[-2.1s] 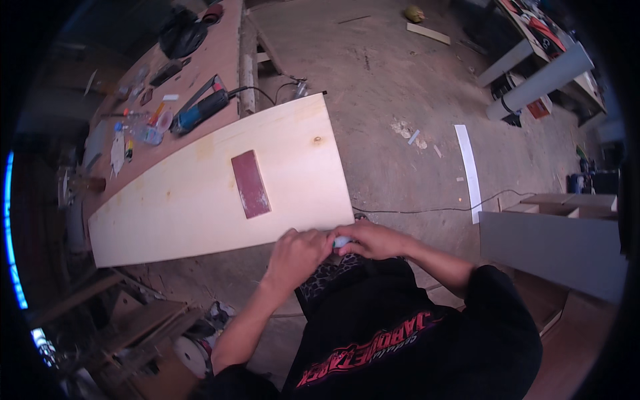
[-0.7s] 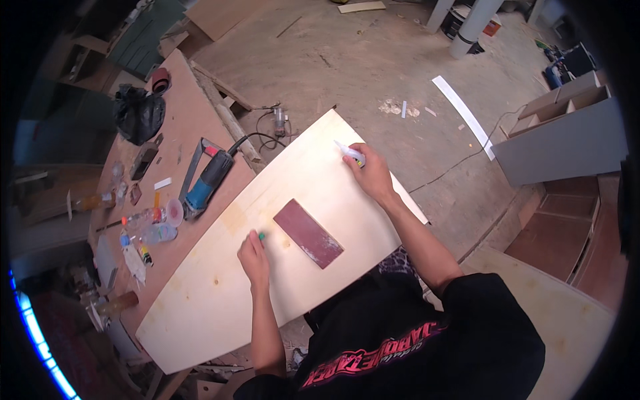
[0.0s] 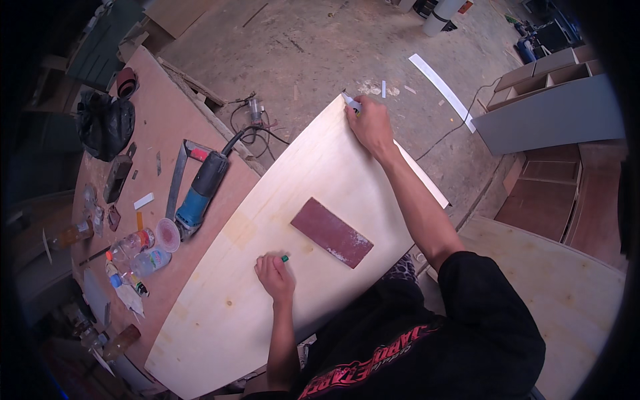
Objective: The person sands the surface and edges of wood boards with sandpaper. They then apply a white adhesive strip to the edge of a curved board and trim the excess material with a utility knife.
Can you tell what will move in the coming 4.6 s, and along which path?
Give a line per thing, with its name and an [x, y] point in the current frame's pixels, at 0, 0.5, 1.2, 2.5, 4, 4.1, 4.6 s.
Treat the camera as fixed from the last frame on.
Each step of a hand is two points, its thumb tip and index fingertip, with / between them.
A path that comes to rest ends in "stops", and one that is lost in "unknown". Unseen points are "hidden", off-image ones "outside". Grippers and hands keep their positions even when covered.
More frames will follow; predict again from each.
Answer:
small white glue bottle: [353, 103] [353, 105] [423, 164] [435, 197] [448, 148] [452, 154] [418, 173]
green glue bottle cap: [285, 258] [285, 257] [283, 273] [424, 293] [407, 315] [437, 319] hidden
left hand: [278, 256]/[281, 260] [278, 255]/[280, 261] [276, 279]/[286, 275] [421, 299]/[427, 292] [404, 323]/[406, 318] [433, 323]/[437, 320] [458, 319]/[462, 309]
right hand: [351, 108]/[356, 103] [349, 109]/[357, 106] [425, 172]/[417, 160] [433, 192]/[429, 198] [450, 156]/[442, 144] [458, 160]/[447, 148] [421, 181]/[406, 169]

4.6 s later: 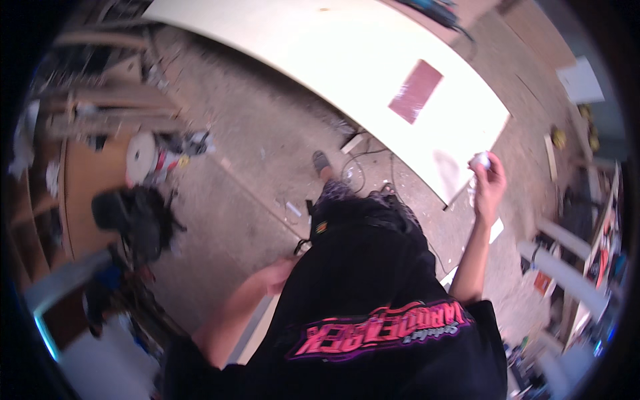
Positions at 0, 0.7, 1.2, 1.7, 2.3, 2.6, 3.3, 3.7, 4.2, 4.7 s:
small white glue bottle: [481, 161] [472, 182] [452, 185] [448, 196] [454, 180] [464, 170] [332, 87] [250, 36] [169, 26] [165, 11]
green glue bottle cap: hidden hidden [293, 207] [292, 243] [292, 234] [276, 237] [227, 182] [209, 177] [238, 165] hidden
left hand: [308, 260]/[316, 264] [308, 274]/[311, 285] [290, 201]/[292, 205] [292, 233]/[287, 241] [292, 226]/[288, 231] [277, 231]/[274, 236] [224, 178]/[226, 180] [201, 176]/[209, 180] [233, 161]/[243, 171] [161, 121]/[167, 125]
right hand: [477, 163]/[481, 152] [468, 189]/[471, 175] [458, 187]/[452, 181] [452, 189]/[445, 186] [460, 181]/[453, 177] [468, 170]/[462, 167] [328, 91]/[332, 83] [245, 37]/[250, 32] [166, 28]/[169, 27] [161, 15]/[165, 12]

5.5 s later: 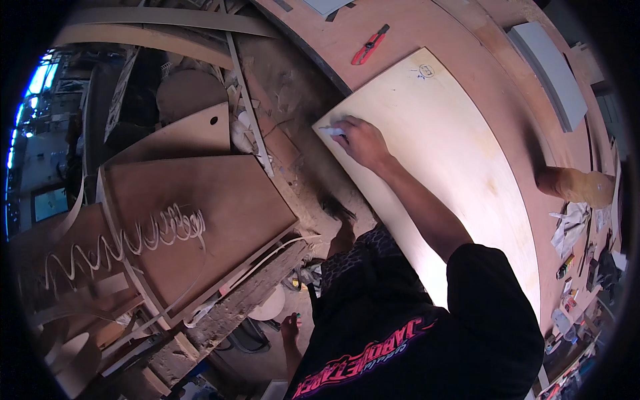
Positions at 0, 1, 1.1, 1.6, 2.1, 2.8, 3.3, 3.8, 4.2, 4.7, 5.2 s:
small white glue bottle: [334, 131] [323, 125] [324, 124] [350, 114] [301, 227] [308, 364] [362, 380] [457, 388] [474, 376] [525, 310] [551, 261]
green glue bottle cap: hidden hidden hidden hidden [263, 271] [294, 383] [348, 391] [446, 377] [478, 382] [528, 297] [538, 288]
left hand: [293, 313]/[297, 317] [284, 287]/[287, 293] [283, 286]/[285, 291] [283, 278]/[284, 280] [272, 265]/[268, 256] [301, 373]/[297, 368] [351, 378]/[350, 377] [438, 363]/[446, 363] [465, 371]/[476, 372] [490, 328]/[497, 311] [427, 276]/[423, 266]
right hand: [338, 137]/[337, 126] [334, 132]/[331, 124] [334, 130]/[331, 121] [354, 120]/[353, 110] [308, 223]/[304, 209] [312, 352]/[306, 348] [358, 356]/[355, 359] [459, 369]/[460, 352] [472, 358]/[458, 358] [513, 300]/[520, 289] [544, 252]/[550, 249]

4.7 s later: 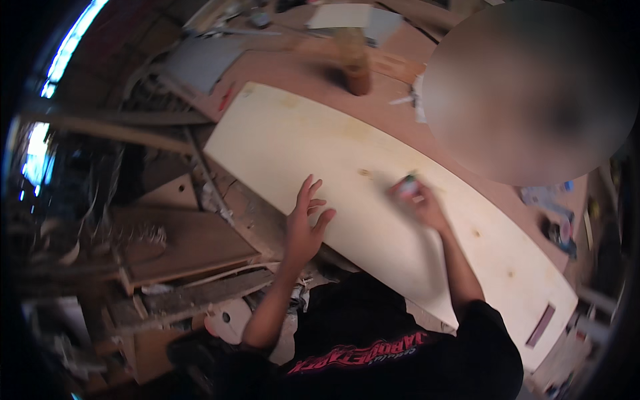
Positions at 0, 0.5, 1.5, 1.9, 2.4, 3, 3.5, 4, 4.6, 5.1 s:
small white glue bottle: [408, 188] [457, 146] [464, 143] [464, 143] [464, 143] [464, 143] [464, 143] hidden hidden hidden
green glue bottle cap: [412, 178] [430, 167] [458, 147] [458, 147] [458, 147] [458, 147] [458, 147] hidden hidden hidden
wooden sanding block with maroon sandpaper: [541, 325] [541, 325] [541, 325] [541, 325] [543, 313] [487, 284] [448, 260] [368, 306] [268, 332] hidden
left hand: [330, 210]/[313, 185] [311, 226]/[313, 224] [336, 241]/[336, 247] [451, 321]/[454, 307] [454, 340]/[459, 322] [490, 277]/[484, 269] [449, 254]/[433, 244] [365, 296]/[350, 288] [269, 325]/[264, 327] [276, 331]/[279, 333]
right hand: [406, 198]/[404, 182] [454, 150]/[460, 143] [426, 371]/[420, 366] [480, 353]/[486, 353] [532, 318]/[542, 316] [510, 330]/[508, 323] [510, 288]/[518, 280] [485, 265]/[480, 259] [263, 253]/[276, 250] [219, 175]/[226, 173]

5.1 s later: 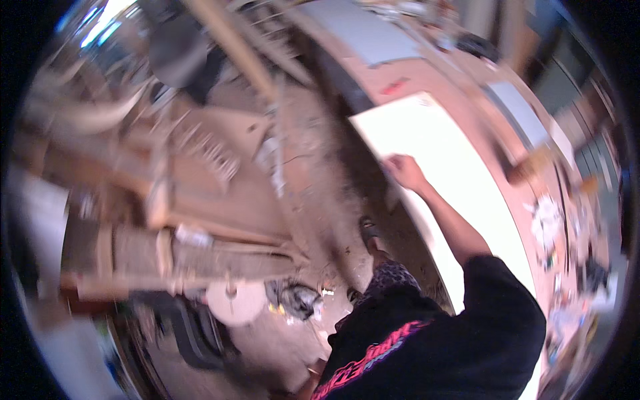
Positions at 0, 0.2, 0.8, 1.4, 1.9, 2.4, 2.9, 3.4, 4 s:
wooden sanding block with maroon sandpaper: hidden hidden hidden [358, 256] outside outside hidden [550, 389] [543, 392]
red utility knife: [394, 87] [394, 87] [380, 88] [468, 359] outside outside outside outside [525, 392]
left hand: [310, 338]/[306, 338] [319, 309]/[313, 311] [298, 250]/[293, 249] [366, 261]/[367, 253] [428, 390]/[430, 382] outside outside [547, 385]/[549, 379] [532, 393]/[539, 385]
right hand: [387, 162]/[387, 163] [376, 92]/[379, 96] [381, 87]/[386, 85] [471, 370]/[467, 354] outside outside outside outside [527, 395]/[525, 391]

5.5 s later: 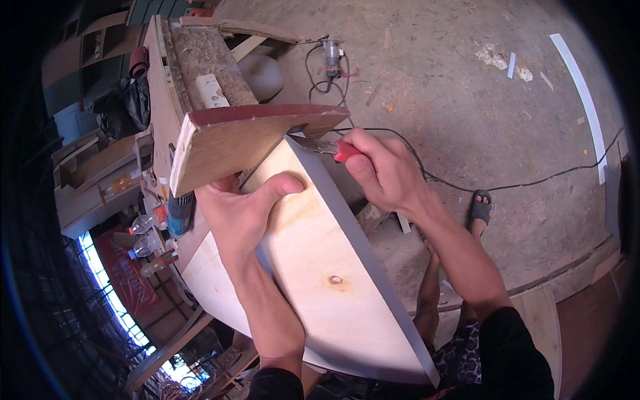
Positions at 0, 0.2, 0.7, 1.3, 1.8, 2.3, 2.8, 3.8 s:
wooden sanding block with maroon sandpaper: [250, 138] [248, 145] [250, 146] [252, 149] [249, 148] [256, 148] [253, 143] [278, 155]
red utility knife: [342, 151] [341, 152] [344, 144] [382, 166] [345, 149] [344, 144] [347, 148] [402, 120]
left hand: [306, 182]/[238, 130] [307, 186]/[239, 129] [296, 174]/[234, 130] [296, 169]/[238, 134] [297, 169]/[238, 132] [299, 166]/[241, 127] [297, 163]/[241, 130] [284, 150]/[260, 133]
right hand: [342, 163]/[348, 152] [336, 164]/[347, 149] [335, 157]/[348, 140] [381, 176]/[380, 158] [337, 162]/[349, 146] [343, 156]/[350, 142] [341, 161]/[345, 144] [347, 138]/[347, 122]

